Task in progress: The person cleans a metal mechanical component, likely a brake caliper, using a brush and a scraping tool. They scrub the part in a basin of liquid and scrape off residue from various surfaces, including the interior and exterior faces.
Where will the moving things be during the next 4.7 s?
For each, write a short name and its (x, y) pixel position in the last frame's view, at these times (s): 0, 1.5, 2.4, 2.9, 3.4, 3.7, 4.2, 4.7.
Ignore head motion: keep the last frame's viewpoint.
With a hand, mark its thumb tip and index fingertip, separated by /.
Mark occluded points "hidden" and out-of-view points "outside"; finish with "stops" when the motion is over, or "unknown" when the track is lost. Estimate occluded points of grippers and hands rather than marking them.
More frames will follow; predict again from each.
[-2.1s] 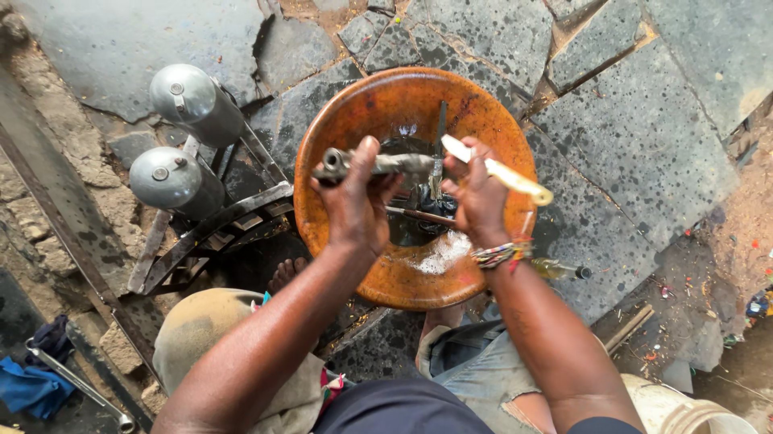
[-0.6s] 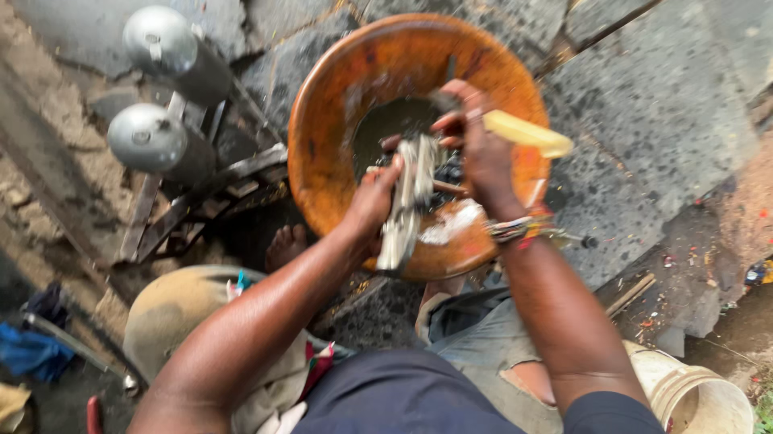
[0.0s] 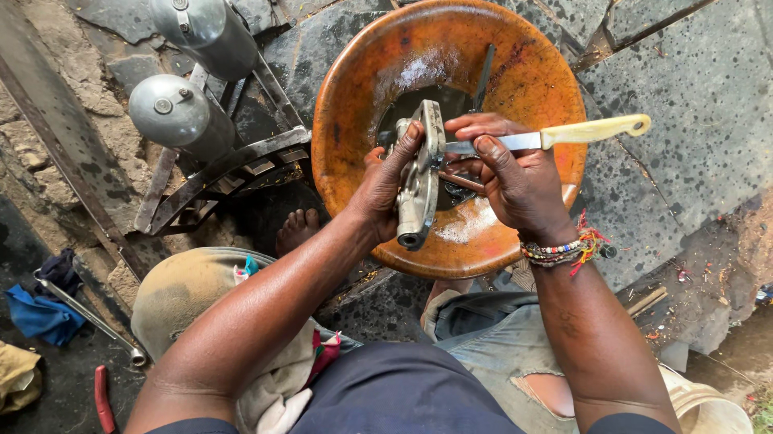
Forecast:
knife with pale yellow handle: (550, 137) (570, 133) (561, 148) (565, 137) (560, 118) (562, 122) (560, 128) (569, 144)
left hand: (412, 130)/(394, 147) (424, 133)/(433, 149) (419, 124)/(426, 147) (418, 127)/(419, 146) (419, 129)/(413, 149) (421, 129)/(407, 148) (420, 130)/(405, 149) (418, 129)/(395, 148)
right hand: (485, 144)/(472, 137) (474, 138)/(473, 133) (466, 152)/(465, 147) (467, 148)/(466, 140) (471, 150)/(468, 147) (470, 156)/(468, 150) (467, 148)/(468, 140) (473, 150)/(473, 144)

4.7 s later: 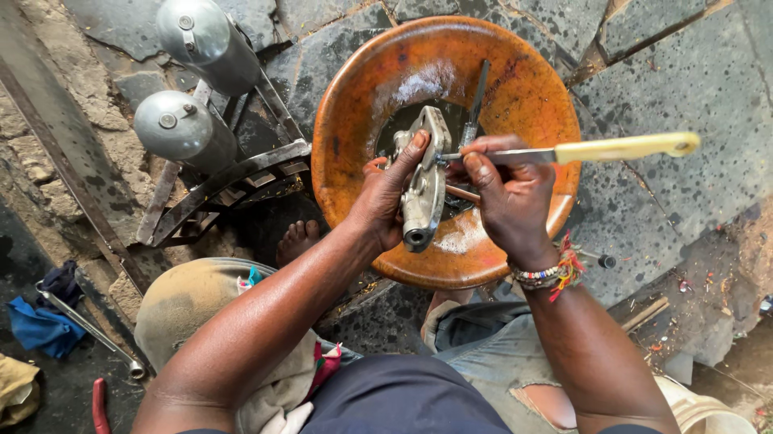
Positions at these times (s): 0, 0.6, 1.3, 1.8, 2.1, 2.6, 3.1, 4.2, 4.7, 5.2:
knife with pale yellow handle: (564, 153) (559, 155) (557, 146) (557, 140) (578, 147) (573, 139) (564, 148) (568, 142) (571, 170) (574, 148)
left hand: (417, 139)/(395, 157) (416, 138)/(436, 158) (415, 143)/(414, 160) (416, 140)/(436, 162) (422, 139)/(438, 160) (420, 137)/(435, 153) (420, 136)/(439, 156) (418, 142)/(392, 142) (407, 134)/(393, 127) (426, 152)/(405, 129)
right hand: (471, 158)/(471, 153) (466, 152)/(469, 144) (465, 154)/(463, 151) (468, 162)/(464, 159) (489, 159)/(488, 151) (478, 158)/(478, 152) (466, 159)/(468, 157) (471, 166)/(474, 158) (467, 190)/(469, 182) (477, 165)/(473, 158)

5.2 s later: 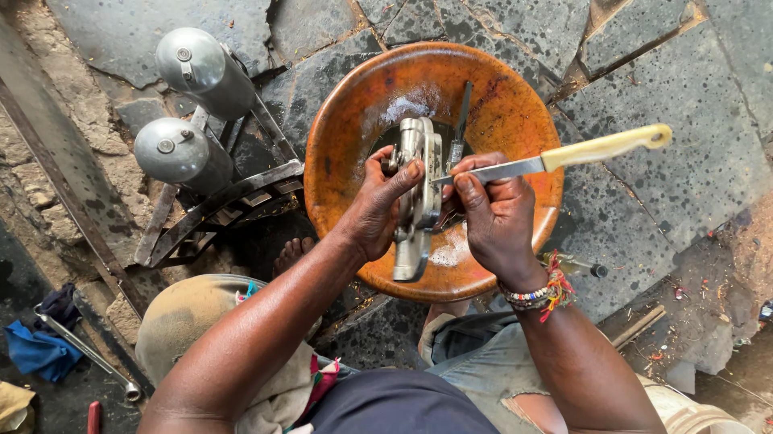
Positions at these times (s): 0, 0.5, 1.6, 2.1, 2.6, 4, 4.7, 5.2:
silver cast metal housing: (415, 197) (411, 205) (406, 207) (405, 206) (408, 207) (401, 200) stops
knife with pale yellow handle: (551, 159) (535, 153) (525, 158) (525, 165) (524, 157) (520, 177) (520, 173) (513, 177)
left hand: (413, 167)/(395, 147) (407, 153)/(399, 157) (393, 148)/(384, 161) (392, 145)/(383, 159) (392, 149)/(384, 162) (386, 139)/(379, 151) stops
right hand: (461, 178)/(458, 171) (461, 178)/(455, 172) (440, 178)/(436, 179) (440, 181)/(435, 185) (443, 173)/(439, 173) (438, 195)/(431, 198) (436, 199)/(432, 200) (429, 202)/(429, 205)

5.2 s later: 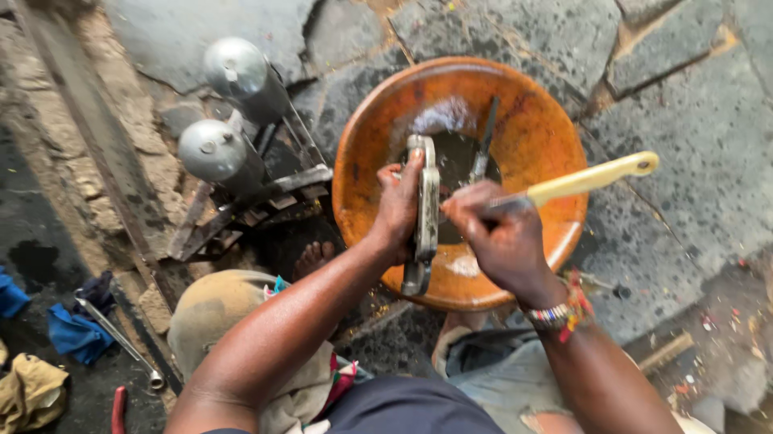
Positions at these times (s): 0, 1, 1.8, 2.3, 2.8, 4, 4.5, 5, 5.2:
knife with pale yellow handle: (541, 193) (560, 187) (550, 199) (556, 187) (554, 190) (557, 200) (569, 185) (570, 172) (566, 179)
left hand: (418, 150)/(410, 165) (423, 145)/(412, 159) (420, 147)/(412, 161) (422, 148)/(413, 162) (427, 151)/(415, 163) (429, 154)/(416, 161) stops
right hand: (457, 213)/(456, 215) (470, 200)/(467, 208) (466, 223)/(465, 225) (468, 194)/(470, 198) (466, 209)/(468, 211) (466, 212)/(466, 211) (475, 197)/(476, 197) (478, 192)/(477, 187) (472, 201)/(470, 199)

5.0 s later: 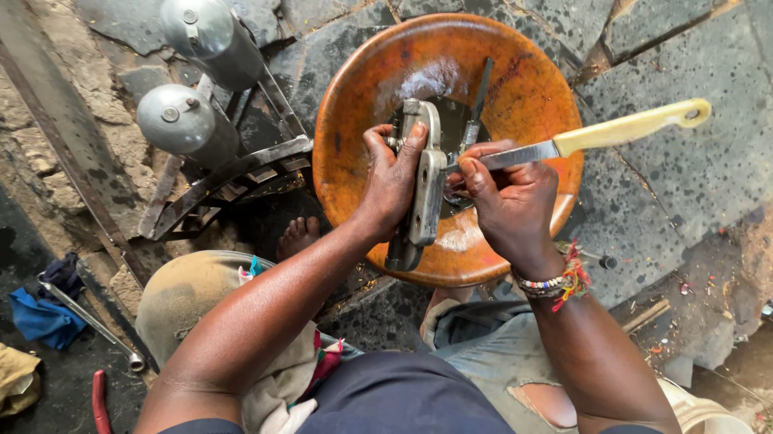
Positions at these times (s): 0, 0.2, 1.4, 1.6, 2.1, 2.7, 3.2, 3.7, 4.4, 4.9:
knife with pale yellow handle: (566, 143) (562, 152) (549, 135) (531, 147) (549, 145) (560, 137) (542, 155) (559, 144) (557, 171) (536, 126)
left hand: (418, 130)/(398, 130) (417, 129)/(397, 130) (412, 130)/(394, 125) (416, 126)/(395, 123) (409, 133)/(390, 127) (420, 129)/(398, 126) (414, 127)/(398, 129) (423, 135)/(412, 129) (429, 138)/(414, 137) (438, 147)/(417, 131)
right hand: (469, 166)/(468, 160) (462, 176)/(460, 174) (461, 165)/(462, 164) (453, 180)/(453, 182) (457, 167)/(454, 168) (465, 161)/(466, 160) (445, 195)/(448, 201) (462, 163)/(464, 162) (455, 167)/(458, 165) (474, 167)/(469, 164)

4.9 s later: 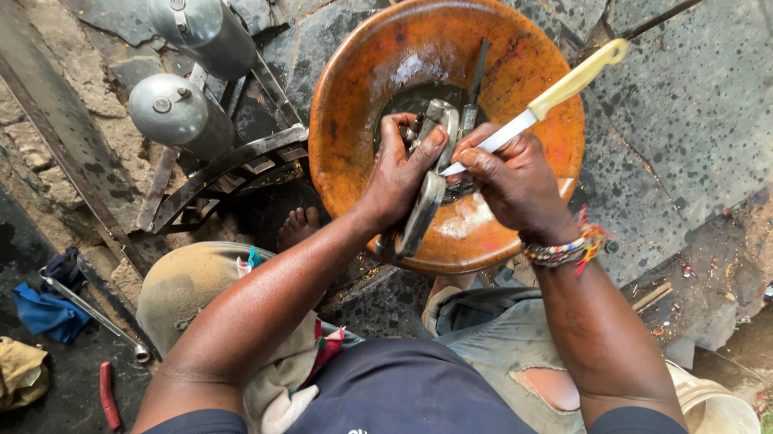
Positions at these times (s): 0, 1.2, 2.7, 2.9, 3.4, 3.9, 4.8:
silver cast metal housing: (425, 183) (399, 154) (410, 155) (400, 155) (396, 153) (412, 161) (404, 158)
knife with pale yellow handle: (535, 111) (419, 107) stops
small stained toothbrush: hidden (465, 120) (436, 137) (409, 189) (411, 179) (396, 191) (455, 150)
left hand: (435, 135)/(413, 119) (397, 88)/(391, 98) (420, 100)/(388, 107) (403, 90)/(381, 108) (372, 76)/(414, 105) (421, 109)/(410, 115) (385, 82)/(422, 103)
right hand: (472, 155)/(467, 152) (470, 135)/(461, 103) (461, 170)/(427, 132) (447, 210)/(400, 187) (446, 199)/(405, 173) (443, 209)/(386, 190) (475, 173)/(446, 140)

